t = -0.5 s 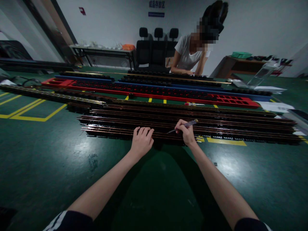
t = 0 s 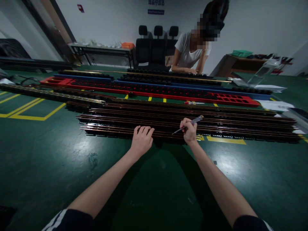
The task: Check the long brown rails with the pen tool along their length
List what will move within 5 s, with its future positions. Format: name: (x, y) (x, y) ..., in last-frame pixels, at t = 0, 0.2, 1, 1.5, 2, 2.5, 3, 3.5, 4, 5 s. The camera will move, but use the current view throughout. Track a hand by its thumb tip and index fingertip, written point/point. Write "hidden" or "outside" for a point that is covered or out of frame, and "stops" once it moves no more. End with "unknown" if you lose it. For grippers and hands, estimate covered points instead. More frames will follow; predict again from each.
grey pen tool: (189, 124) (188, 124) (184, 123) (179, 126) (182, 125) (181, 125) (182, 126) (182, 125) (184, 125) (185, 126)
shorter brown rail: (141, 134) (140, 134) (137, 134) (134, 134) (134, 134) (133, 133) (131, 134) (129, 134) stops
right hand: (183, 124)/(183, 128) (182, 123)/(182, 127) (177, 123)/(177, 128) (172, 125)/(171, 129) (175, 125)/(175, 128) (173, 125)/(174, 128) (174, 125)/(174, 129) (175, 125)/(175, 129) (177, 125)/(177, 129) (177, 126)/(177, 130)

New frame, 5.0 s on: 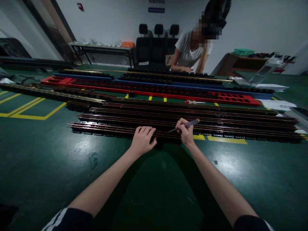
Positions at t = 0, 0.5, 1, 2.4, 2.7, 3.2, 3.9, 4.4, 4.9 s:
grey pen tool: (186, 126) (183, 127) (187, 126) (193, 125) (195, 125) (205, 128) (165, 154) (112, 164) (54, 178)
shorter brown rail: (128, 133) (126, 132) (125, 132) (122, 133) (122, 132) (120, 133) (97, 154) (16, 179) outside
left hand: (155, 137)/(156, 130) (156, 137)/(154, 130) (156, 136)/(154, 130) (153, 134)/(152, 128) (153, 135)/(152, 129) (153, 135)/(152, 129) (138, 151)/(138, 143) (81, 163)/(87, 155) (13, 178)/(33, 162)
right hand: (178, 125)/(178, 129) (176, 126)/(176, 130) (180, 125)/(179, 130) (186, 125)/(185, 129) (188, 125)/(187, 129) (197, 125)/(194, 129) (159, 156)/(159, 156) (112, 168)/(107, 161) (44, 184)/(47, 176)

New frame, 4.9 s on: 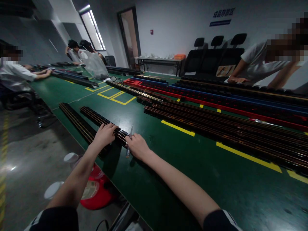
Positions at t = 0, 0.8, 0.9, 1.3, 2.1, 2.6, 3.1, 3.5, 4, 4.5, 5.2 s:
grey pen tool: (129, 143) (180, 137) (206, 135) (282, 160) (270, 155) (273, 156) (274, 162) (283, 172) (295, 187) (300, 197) (301, 197)
shorter brown rail: (104, 125) (112, 137) stops
long brown rail: (229, 139) (229, 139) (229, 139) (245, 146) (237, 144) (238, 145) (240, 151) (249, 163) (254, 173) (251, 180) (258, 185)
left hand: (111, 134)/(118, 129) (147, 123)/(150, 120) (166, 126)/(169, 122) (209, 131)/(208, 123) (211, 135)/(204, 127) (213, 137)/(204, 129) (213, 141)/(203, 133) (213, 147)/(203, 138) (216, 156)/(205, 144) (218, 162)/(205, 148) (199, 151)/(194, 140)
right hand: (126, 144)/(126, 140) (175, 139)/(176, 137) (198, 137)/(199, 136) (264, 153)/(274, 153) (259, 152)/(262, 153) (258, 154)/(263, 154) (259, 160)/(266, 160) (263, 169)/(271, 169) (272, 181)/(282, 183) (274, 189)/(287, 191) (278, 190)/(286, 187)

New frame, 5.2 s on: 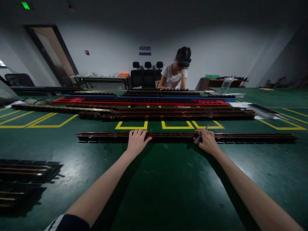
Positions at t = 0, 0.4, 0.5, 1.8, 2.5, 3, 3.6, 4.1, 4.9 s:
grey pen tool: (201, 135) (200, 133) (198, 134) (207, 135) (158, 129) (110, 133) (110, 134) (111, 134) (112, 134)
long brown rail: (183, 138) (183, 138) (182, 138) (196, 139) (174, 138) (168, 138) stops
left hand: (151, 137)/(147, 132) (151, 137)/(147, 132) (151, 137)/(147, 132) (95, 132)/(96, 131) (94, 133)/(100, 132) stops
right hand: (195, 138)/(196, 134) (195, 139)/(195, 134) (196, 139)/(194, 135) (204, 136)/(205, 133) (150, 127)/(149, 124) (97, 131)/(101, 135) (99, 135)/(101, 137) (101, 136)/(102, 137) (104, 134)/(104, 137)

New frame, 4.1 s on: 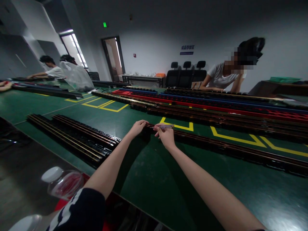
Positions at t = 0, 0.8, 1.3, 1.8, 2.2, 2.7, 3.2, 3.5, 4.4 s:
grey pen tool: (162, 127) (163, 127) (164, 127) (166, 129) (170, 129) (175, 130) (174, 132) (174, 132) (177, 132)
left hand: (145, 122)/(149, 123) (145, 123)/(149, 124) (145, 123)/(149, 124) (146, 123)/(151, 122) (147, 123)/(151, 124) (149, 125)/(151, 123) (150, 129)/(151, 123) stops
right hand: (154, 126)/(154, 128) (156, 126)/(156, 128) (156, 126)/(156, 128) (158, 127)/(156, 129) (161, 128)/(159, 129) (165, 128)/(164, 128) (165, 130)/(164, 131) (165, 130)/(164, 130) (168, 130)/(167, 130)

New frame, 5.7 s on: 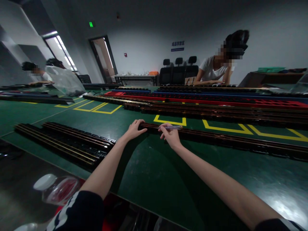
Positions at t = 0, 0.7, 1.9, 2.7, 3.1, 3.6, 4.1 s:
grey pen tool: (170, 128) (177, 129) (181, 131) (180, 132) (180, 132) (183, 131) (183, 131)
left hand: (146, 129)/(145, 123) (147, 128)/(148, 122) (150, 131)/(152, 121) unknown
right hand: (161, 127)/(160, 128) (165, 129)/(164, 129) (169, 129)/(169, 130) (169, 129)/(168, 130) (169, 129)/(169, 131) (171, 129)/(171, 130) (172, 129)/(171, 130)

